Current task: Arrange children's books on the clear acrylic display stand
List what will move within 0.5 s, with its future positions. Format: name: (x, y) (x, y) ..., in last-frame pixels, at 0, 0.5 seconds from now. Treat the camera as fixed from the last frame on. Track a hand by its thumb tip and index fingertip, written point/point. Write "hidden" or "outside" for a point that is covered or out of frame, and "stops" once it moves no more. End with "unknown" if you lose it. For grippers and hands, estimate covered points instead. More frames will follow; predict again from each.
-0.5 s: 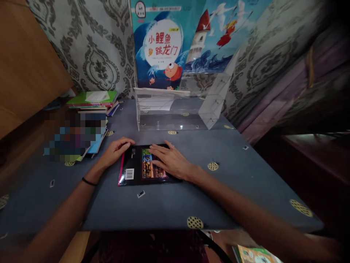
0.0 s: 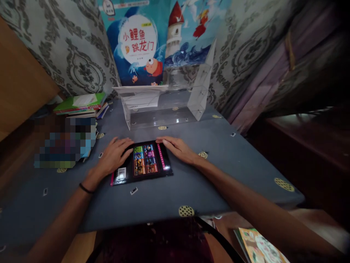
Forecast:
left hand: (133, 149)/(136, 144) (154, 154)/(157, 144)

